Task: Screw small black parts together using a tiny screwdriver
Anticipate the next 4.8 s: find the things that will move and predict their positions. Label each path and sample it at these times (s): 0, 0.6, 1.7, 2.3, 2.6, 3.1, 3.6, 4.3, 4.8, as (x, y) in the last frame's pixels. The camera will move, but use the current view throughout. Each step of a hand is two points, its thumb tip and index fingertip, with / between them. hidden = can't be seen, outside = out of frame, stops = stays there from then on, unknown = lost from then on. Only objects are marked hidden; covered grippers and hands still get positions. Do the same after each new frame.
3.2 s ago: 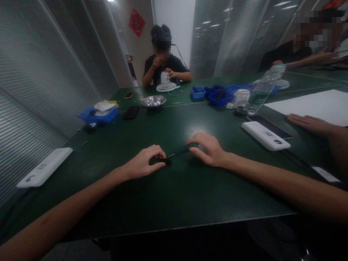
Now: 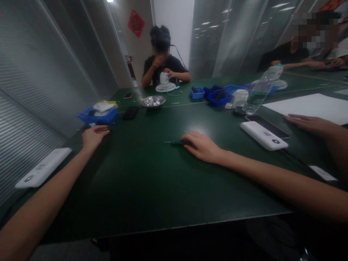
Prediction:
tiny green-handled screwdriver: (178, 143) (179, 143) (179, 143) (180, 147) (183, 154) (183, 158) (183, 158) (181, 158) (178, 162)
small black plastic part: (109, 130) (110, 130) (109, 131) (144, 139) (165, 160) (164, 161) (164, 162) (164, 162) (167, 165)
left hand: (110, 132)/(107, 127) (109, 131)/(107, 129) (109, 131)/(109, 129) (142, 142)/(144, 139) (167, 164)/(170, 155) (167, 165)/(169, 162) (165, 164)/(167, 164) (166, 165)/(166, 164) (168, 167)/(170, 167)
right hand: (187, 147)/(182, 141) (187, 147)/(182, 141) (187, 148)/(180, 142) (186, 150)/(181, 145) (188, 157)/(186, 154) (188, 162)/(185, 157) (187, 162)/(184, 156) (187, 162)/(184, 156) (184, 166)/(180, 160)

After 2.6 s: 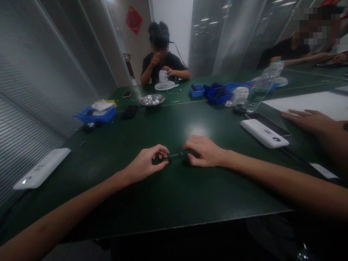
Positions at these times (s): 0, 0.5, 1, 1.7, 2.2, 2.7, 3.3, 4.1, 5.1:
tiny green-handled screwdriver: (183, 154) (183, 157) (183, 158) (181, 158) (178, 162) (175, 163) (183, 162) (179, 159) (180, 160)
small black plastic part: (165, 159) (164, 161) (164, 162) (164, 161) (167, 164) (165, 163) (166, 165) (160, 162) (104, 134)
left hand: (167, 164)/(169, 154) (166, 165)/(168, 162) (165, 164)/(166, 163) (166, 165)/(166, 164) (168, 167)/(170, 167) (169, 169)/(171, 165) (165, 169)/(171, 166) (156, 162)/(163, 161) (98, 137)/(94, 137)
right hand: (189, 157)/(186, 153) (188, 162)/(186, 157) (188, 162)/(184, 156) (187, 162)/(184, 155) (185, 165)/(180, 159) (180, 170)/(176, 161) (187, 168)/(184, 163) (184, 165)/(181, 158) (184, 167)/(181, 160)

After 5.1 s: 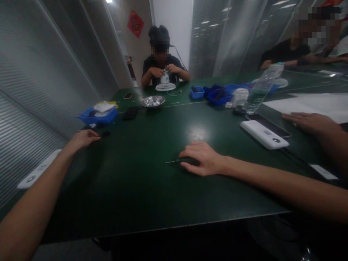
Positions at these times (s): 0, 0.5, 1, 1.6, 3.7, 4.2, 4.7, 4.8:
small black plastic part: (105, 134) (105, 134) (105, 134) (105, 134) hidden (109, 134) (164, 158) (165, 159)

